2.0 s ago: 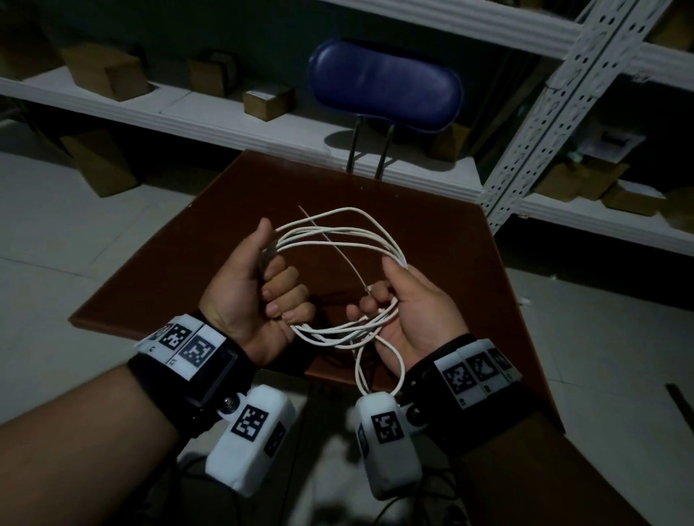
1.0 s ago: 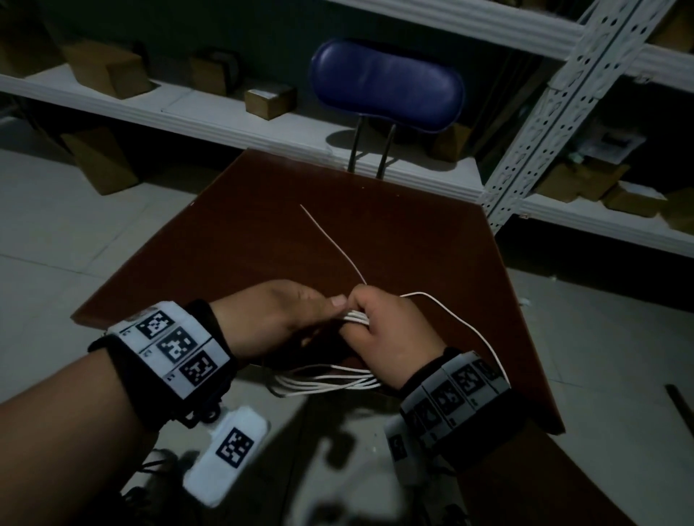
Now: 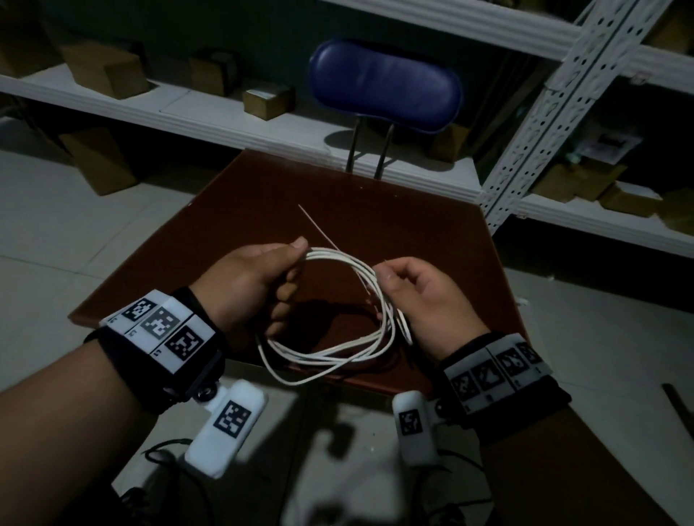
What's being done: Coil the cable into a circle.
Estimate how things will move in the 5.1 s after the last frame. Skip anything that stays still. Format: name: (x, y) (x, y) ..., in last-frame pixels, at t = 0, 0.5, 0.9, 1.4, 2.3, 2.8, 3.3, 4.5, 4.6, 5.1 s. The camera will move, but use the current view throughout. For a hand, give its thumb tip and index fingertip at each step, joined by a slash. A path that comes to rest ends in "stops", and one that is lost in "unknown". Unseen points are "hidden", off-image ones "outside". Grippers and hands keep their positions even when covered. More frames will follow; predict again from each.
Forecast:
white cable: (338, 256) (330, 246) (310, 234) (320, 234) (343, 241) (344, 256) (350, 267) (343, 301) (343, 299) (340, 317)
left hand: (309, 241)/(290, 273) (287, 227)/(268, 260) (256, 217)/(237, 250) (272, 220)/(256, 252) (291, 240)/(274, 270) (304, 245)/(284, 290) (325, 293)/(295, 305) (334, 306)/(317, 313) (330, 303)/(317, 311) (332, 327)/(325, 316)
right hand: (373, 268)/(370, 273) (402, 252)/(379, 291) (478, 255)/(471, 269) (428, 238)/(428, 257) (368, 269)/(369, 262) (362, 276)/(355, 287) (376, 287)/(382, 288) (337, 319)/(337, 323) (337, 315)/(340, 325) (343, 331)/(334, 318)

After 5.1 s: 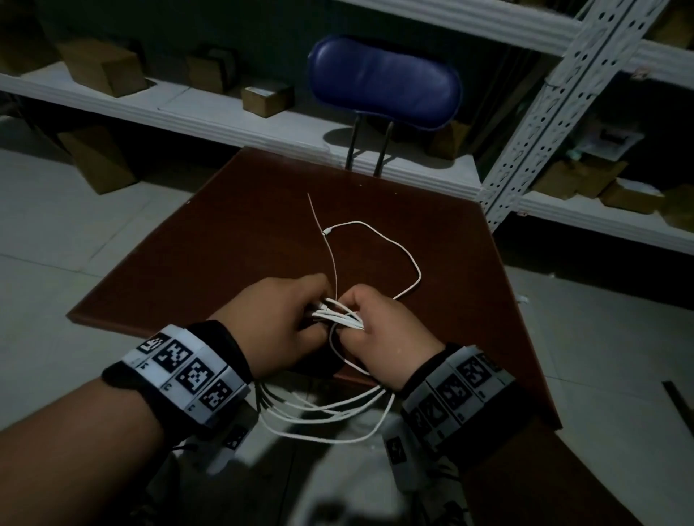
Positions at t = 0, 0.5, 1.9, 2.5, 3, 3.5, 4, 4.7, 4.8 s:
white cable: (339, 314) (339, 266) (338, 254) (338, 256) (341, 251) (344, 269) (342, 266) (324, 217) (323, 214)
left hand: (331, 325)/(324, 313) (300, 282)/(300, 288) (321, 298)/(312, 310) (304, 251)/(275, 275) (314, 271)/(285, 287) (326, 292)/(296, 298) (323, 259)/(298, 284) (261, 204)/(247, 250) (259, 202)/(245, 247)
right hand: (342, 329)/(333, 316) (357, 285)/(362, 287) (371, 262)/(371, 280) (356, 282)/(358, 289) (376, 254)/(370, 278) (382, 247)/(370, 290) (365, 265)/(363, 291) (357, 260)/(351, 280) (357, 260)/(347, 275)

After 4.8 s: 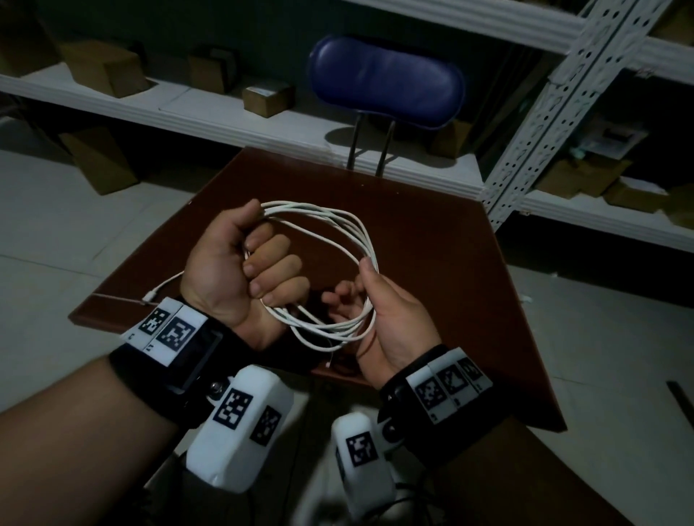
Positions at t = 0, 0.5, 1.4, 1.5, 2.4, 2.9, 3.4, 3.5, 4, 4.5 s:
white cable: (325, 215) (350, 219) (362, 209) (364, 211) (377, 214) (360, 197) (324, 174) (335, 183) (365, 218) (374, 211)
left hand: (260, 203)/(246, 248) (303, 240)/(276, 280) (340, 264)/(316, 283) (339, 268)/(326, 281) (353, 269)/(340, 300) (327, 252)/(320, 286) (299, 232)/(307, 271) (306, 239)/(302, 283) (338, 260)/(330, 308) (351, 287)/(360, 297)
right hand: (360, 260)/(349, 276) (393, 240)/(380, 252) (414, 222)/(404, 240) (416, 222)/(406, 239) (420, 223)/(410, 237) (455, 240)/(380, 253) (446, 252)/(358, 269) (440, 248)/(359, 263) (405, 250)/(400, 269) (432, 230)/(429, 245)

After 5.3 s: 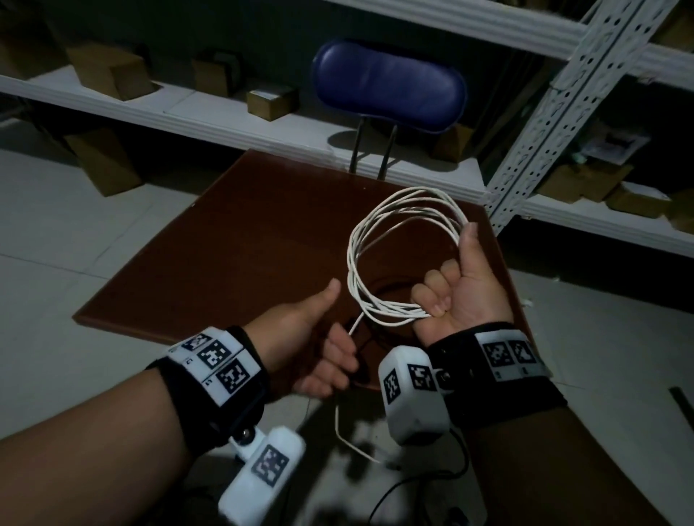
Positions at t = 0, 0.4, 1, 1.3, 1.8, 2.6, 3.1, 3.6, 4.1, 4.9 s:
white cable: (406, 203) (379, 216) (349, 256) (349, 259) (360, 272) (348, 261) (338, 256) (349, 227) (342, 226) (374, 251)
left hand: (345, 283)/(350, 349) (308, 251)/(332, 261) (349, 269)/(347, 288) (335, 279)/(328, 299) (346, 324)/(305, 331) (327, 279)/(293, 295) (322, 270)/(294, 291) (307, 249)/(310, 280) (274, 232)/(282, 287) (314, 264)/(328, 285)
right hand: (469, 223)/(453, 249) (437, 236)/(419, 260) (383, 255)/(383, 287) (402, 241)/(381, 275) (400, 247)/(369, 249) (358, 282)/(366, 298) (364, 270)/(362, 295) (403, 246)/(390, 265) (401, 250)/(386, 269) (426, 263)/(416, 295)

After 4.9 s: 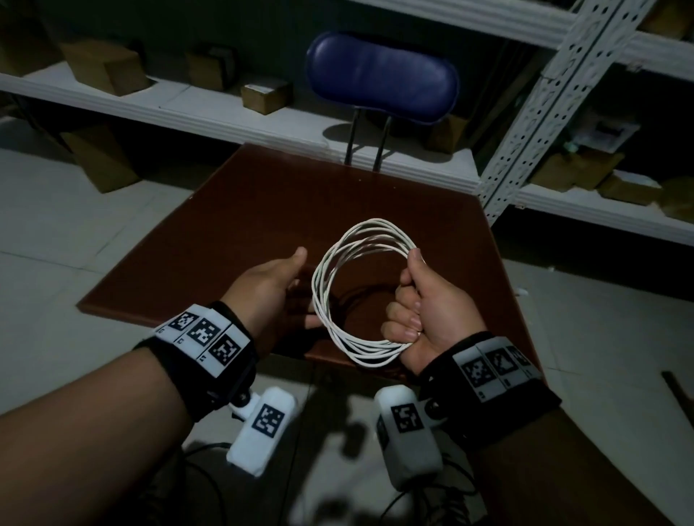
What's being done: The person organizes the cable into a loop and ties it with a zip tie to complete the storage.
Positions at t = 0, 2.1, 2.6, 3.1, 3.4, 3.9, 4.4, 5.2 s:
white cable: (367, 235) hidden hidden (398, 258) (399, 237) (402, 204) (381, 208) (350, 233)
white zip tie: hidden hidden hidden (308, 430) (300, 415) (278, 348) (290, 285) (289, 224)

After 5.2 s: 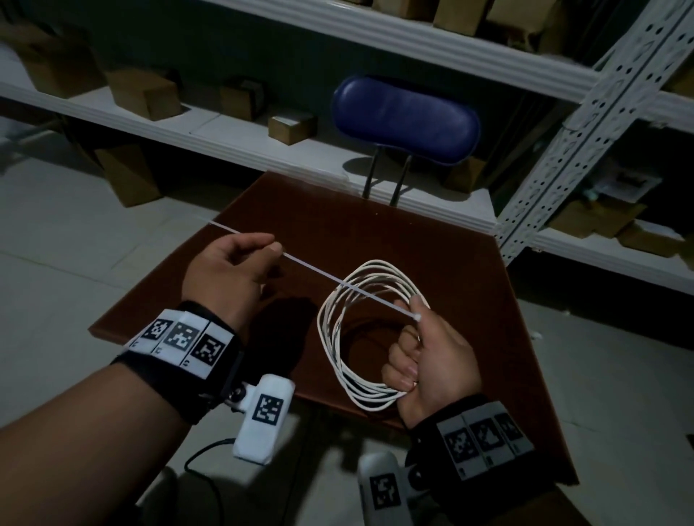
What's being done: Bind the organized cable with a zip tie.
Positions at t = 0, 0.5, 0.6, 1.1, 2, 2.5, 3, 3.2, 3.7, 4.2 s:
white cable: (369, 278) (357, 284) (356, 281) (364, 274) (403, 268) (383, 277) (381, 293) (379, 289) (370, 290) (358, 301)
white zip tie: (308, 266) (311, 272) (303, 267) (304, 275) (319, 295) (310, 308) (299, 289) (279, 274) (311, 288) (320, 324)
left hand: (278, 241)/(274, 236) (288, 253)/(283, 245) (283, 253)/(276, 246) (280, 266)/(274, 257) (296, 296)/(288, 293) (305, 299)/(299, 291) (286, 292)/(289, 281) (330, 318)/(332, 312) (363, 372)/(342, 341) (353, 358)/(337, 336)
right hand: (416, 297)/(396, 307) (421, 291)/(388, 318) (427, 290)/(383, 311) (435, 288)/(407, 308) (448, 302)/(451, 324) (455, 292)/(428, 314) (411, 322)/(425, 326) (410, 320)/(425, 327) (386, 311)/(395, 292) (387, 306)/(374, 293)

